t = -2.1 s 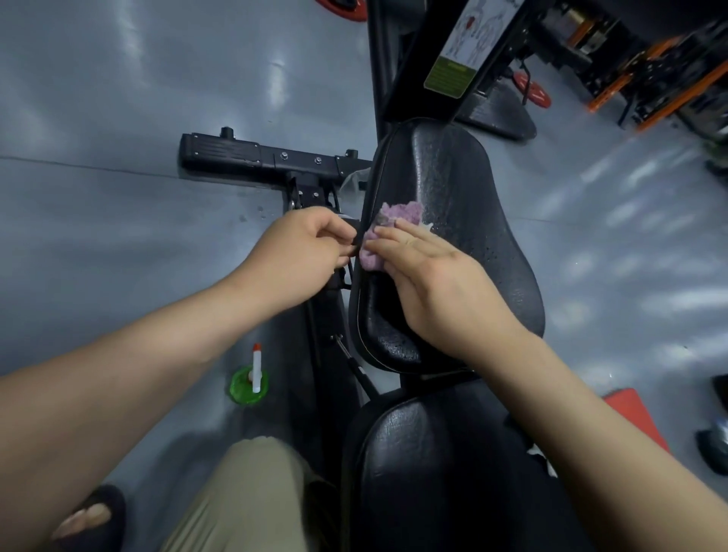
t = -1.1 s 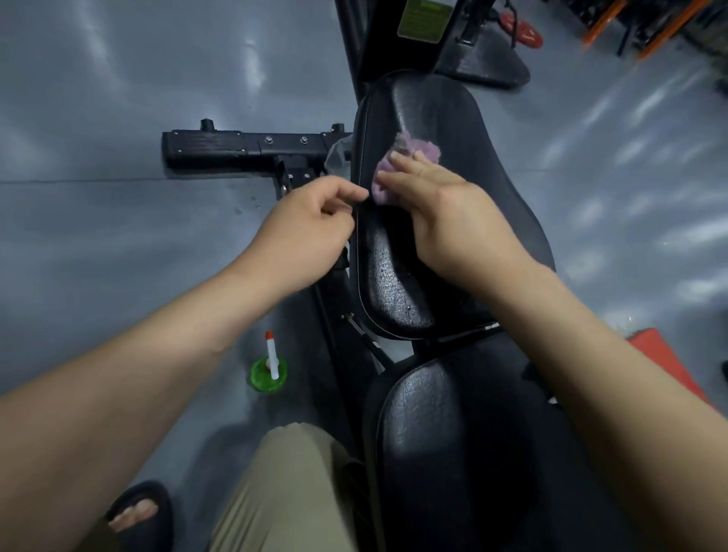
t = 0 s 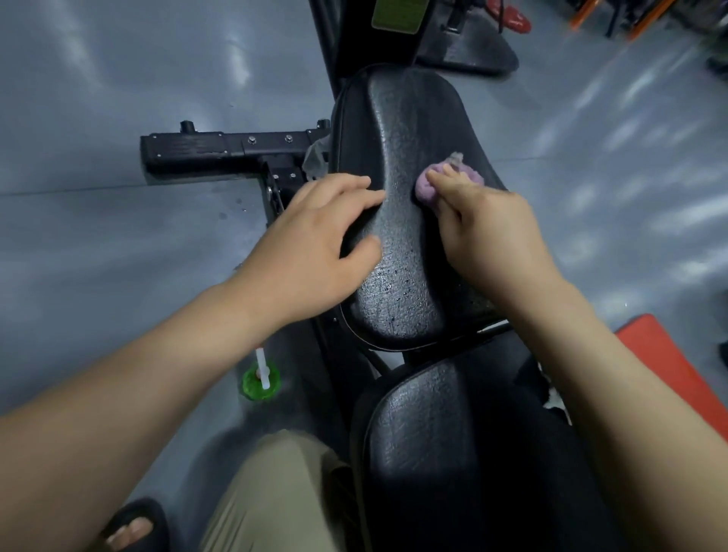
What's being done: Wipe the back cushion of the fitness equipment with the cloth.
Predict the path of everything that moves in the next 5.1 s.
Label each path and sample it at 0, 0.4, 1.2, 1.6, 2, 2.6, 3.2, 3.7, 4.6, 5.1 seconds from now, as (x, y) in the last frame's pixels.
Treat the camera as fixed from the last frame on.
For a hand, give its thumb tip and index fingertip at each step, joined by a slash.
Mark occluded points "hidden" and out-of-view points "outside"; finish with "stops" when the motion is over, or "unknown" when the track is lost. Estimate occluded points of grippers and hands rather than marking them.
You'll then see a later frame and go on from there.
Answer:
pink cloth: (446, 180) (458, 186) (480, 182) (448, 154) (417, 101) (501, 192) (503, 180) (525, 215) (521, 270) (499, 288)
left hand: (375, 236)/(379, 193) (376, 232)/(380, 192) (382, 227)/(381, 190) (390, 234)/(380, 191) (389, 233)/(379, 190) (389, 237)/(381, 189) (389, 243)/(381, 190) (388, 243)/(378, 193) stops
right hand: (448, 201)/(435, 184) (456, 204)/(437, 204) (484, 193)/(476, 189) (444, 181)/(433, 153) (424, 113)/(423, 95) (500, 191)/(495, 187) (512, 187)/(493, 182) (528, 216)/(520, 217) (529, 300)/(512, 282) (500, 318)/(490, 290)

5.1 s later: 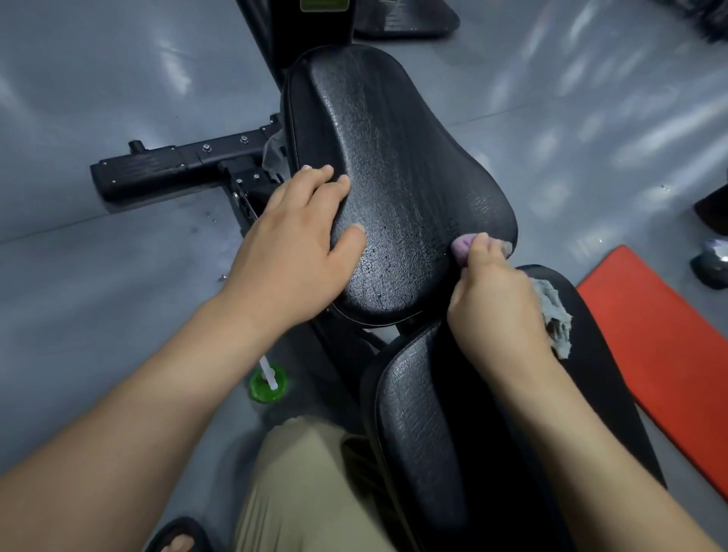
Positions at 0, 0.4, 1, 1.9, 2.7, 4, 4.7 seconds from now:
pink cloth: (473, 246) (463, 237) (452, 185) (462, 252) (428, 253) (361, 267) (317, 140)
left hand: (355, 225)/(339, 179) (352, 226)/(339, 178) (352, 224)/(341, 178) (353, 223)/(339, 178) (346, 219)/(338, 179) (264, 229)/(312, 195) (231, 202)/(254, 180)
right hand: (479, 274)/(466, 250) (465, 265)/(451, 250) (453, 221)/(437, 210) (457, 293)/(445, 261) (431, 302)/(421, 257) (376, 327)/(347, 275) (334, 179)/(303, 167)

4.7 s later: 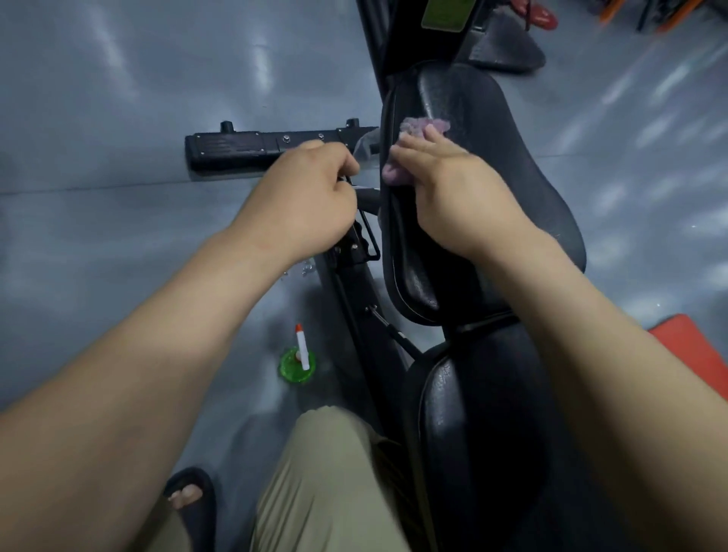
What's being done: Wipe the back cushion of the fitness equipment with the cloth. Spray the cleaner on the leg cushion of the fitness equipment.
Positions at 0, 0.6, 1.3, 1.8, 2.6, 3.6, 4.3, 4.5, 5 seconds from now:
pink cloth: (412, 143) (408, 91) (452, 259) (535, 208) hidden (524, 238) stops
green spray bottle: (298, 360) (298, 360) (298, 360) (298, 360) (288, 361) (427, 240) outside outside outside
gray-green cloth: (609, 348) (609, 348) (609, 348) (609, 348) (609, 348) (609, 348) (636, 362) (603, 382) (613, 411)
left hand: (331, 182)/(352, 168) (336, 182)/(354, 168) (366, 207)/(393, 191) (384, 226)/(397, 219) (188, 215)/(179, 236) (435, 359)/(370, 266) (656, 390)/(640, 336) (613, 365)/(604, 353) (617, 376)/(614, 384)
right hand: (426, 179)/(396, 165) (423, 128)/(392, 137) (485, 297)/(449, 265) (508, 250)/(502, 231) (277, 354)/(302, 347) (506, 157)/(490, 212) outside outside outside

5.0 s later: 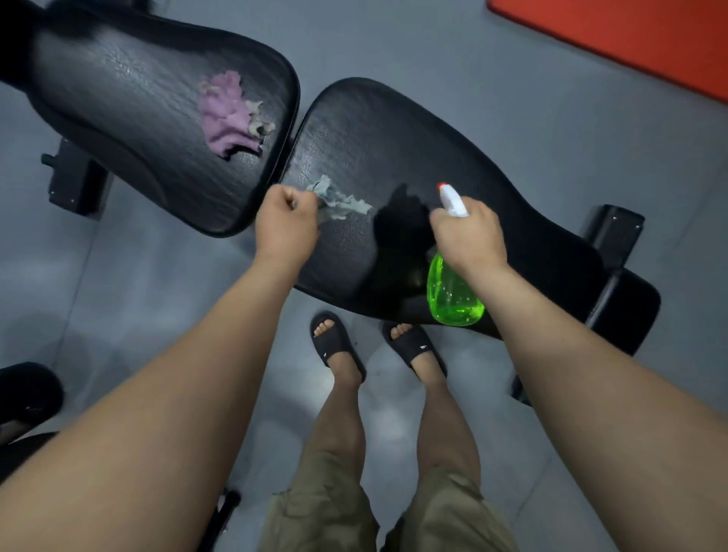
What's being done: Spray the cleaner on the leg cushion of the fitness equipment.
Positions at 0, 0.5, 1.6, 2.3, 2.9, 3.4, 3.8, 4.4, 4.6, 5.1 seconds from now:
green spray bottle: (455, 273) (405, 318) (470, 397) (534, 362) (548, 419) (622, 400) (589, 438) (583, 441) (585, 428) (580, 406)
gray-green cloth: (336, 199) (283, 271) (353, 318) (477, 320) (533, 337) (595, 361) (605, 379) (619, 396) (612, 386) (601, 391)
left hand: (305, 197)/(302, 207) (250, 277)/(258, 268) (331, 320)/(351, 306) (470, 315)/(456, 310) (537, 326)/(530, 321) (601, 354)/(597, 353) (616, 372)/(604, 372) (625, 386)/(630, 392) (619, 380)/(620, 385) (595, 388)/(600, 389)
right hand: (443, 215)/(449, 228) (375, 264)/(383, 277) (472, 343)/(469, 359) (561, 316)/(553, 326) (584, 379)/(568, 370) (677, 366)/(658, 372) (642, 403)/(619, 399) (648, 425)/(637, 433) (625, 443)/(614, 445) (598, 419)/(595, 418)

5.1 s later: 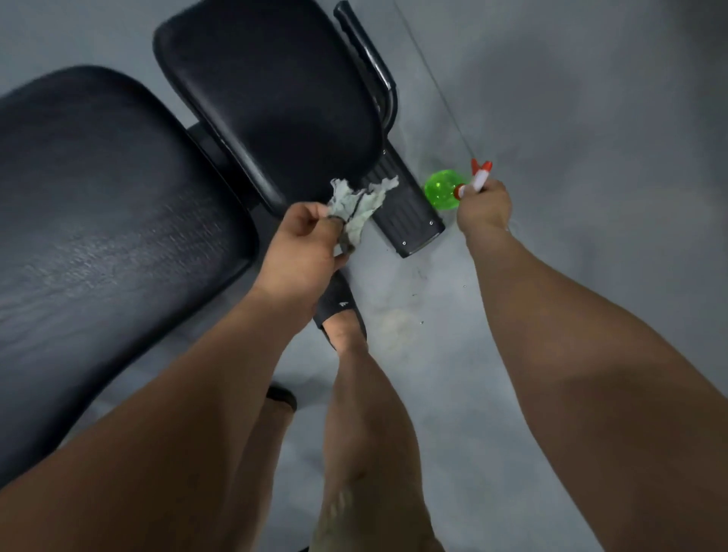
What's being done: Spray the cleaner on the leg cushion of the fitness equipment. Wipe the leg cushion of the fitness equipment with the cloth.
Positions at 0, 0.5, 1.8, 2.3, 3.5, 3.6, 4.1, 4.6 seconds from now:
gray-green cloth: (357, 207) (255, 258) outside outside outside outside outside outside
left hand: (335, 221)/(337, 219) (235, 277)/(222, 270) outside outside outside outside outside outside
right hand: (465, 188)/(469, 186) (282, 232)/(285, 259) outside outside outside outside outside outside

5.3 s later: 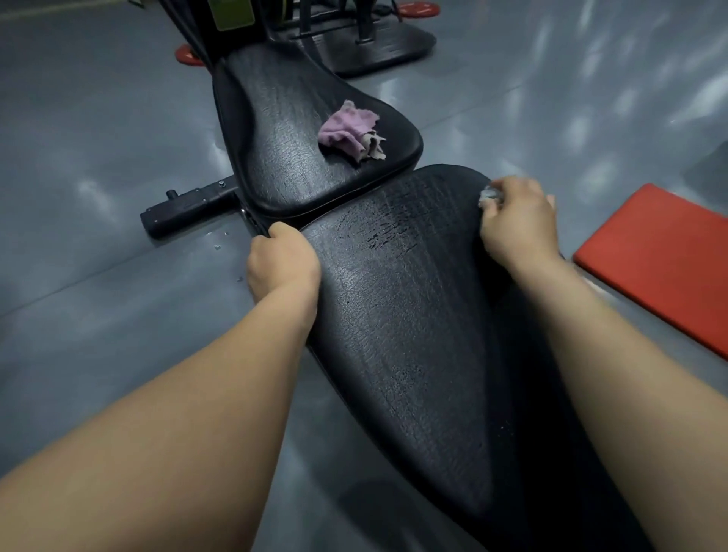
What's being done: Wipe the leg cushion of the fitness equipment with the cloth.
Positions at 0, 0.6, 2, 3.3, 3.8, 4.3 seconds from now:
gray-green cloth: (491, 197) (469, 190) (459, 246) (451, 235) (386, 237) (343, 283)
right hand: (491, 203)/(494, 190) (472, 198)/(468, 180) (475, 254)/(454, 236) (460, 246)/(447, 226) (400, 238)/(376, 229) (357, 281)/(330, 275)

